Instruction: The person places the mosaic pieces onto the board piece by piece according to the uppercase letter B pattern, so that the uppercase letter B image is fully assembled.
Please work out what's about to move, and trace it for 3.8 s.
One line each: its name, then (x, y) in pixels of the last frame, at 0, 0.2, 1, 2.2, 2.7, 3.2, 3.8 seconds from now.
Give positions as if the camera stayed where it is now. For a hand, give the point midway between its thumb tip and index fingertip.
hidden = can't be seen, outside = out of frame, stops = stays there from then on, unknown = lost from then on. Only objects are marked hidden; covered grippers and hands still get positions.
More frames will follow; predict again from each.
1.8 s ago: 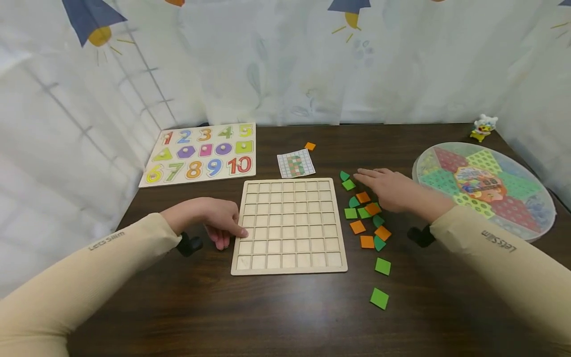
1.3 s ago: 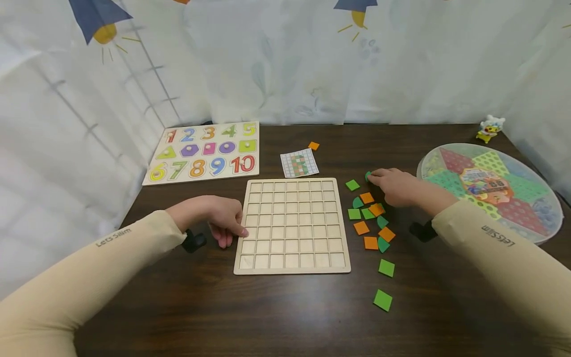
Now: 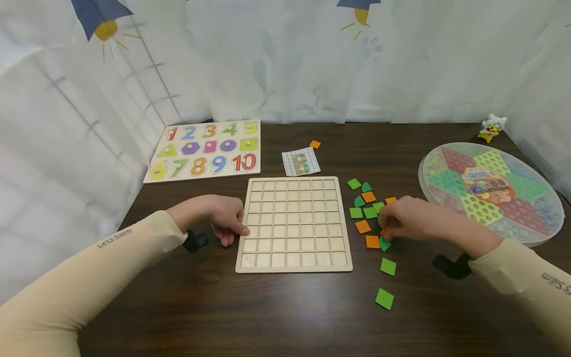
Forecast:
orange square tile: (315, 145) (315, 145) (315, 145) (314, 144) (366, 162) (382, 191) hidden
light green square tile: (388, 267) (387, 268) (415, 227) hidden (397, 219) (397, 219) hidden
light green square tile: (385, 298) (384, 299) (411, 234) (400, 232) stops
right hand: (377, 240) (373, 282) (398, 239) (322, 145) (373, 167) (370, 189) (301, 173)

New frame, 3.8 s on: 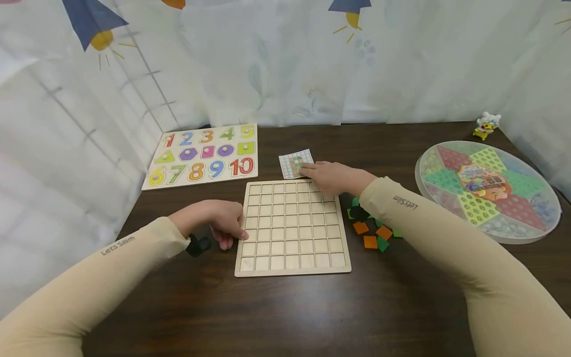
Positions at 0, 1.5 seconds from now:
right hand: (298, 176) (287, 181)

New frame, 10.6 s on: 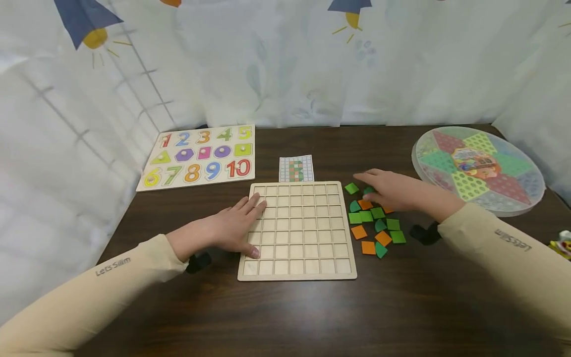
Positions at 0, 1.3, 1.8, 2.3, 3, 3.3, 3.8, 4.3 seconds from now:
right hand: (351, 188) (385, 239) (364, 274) unknown

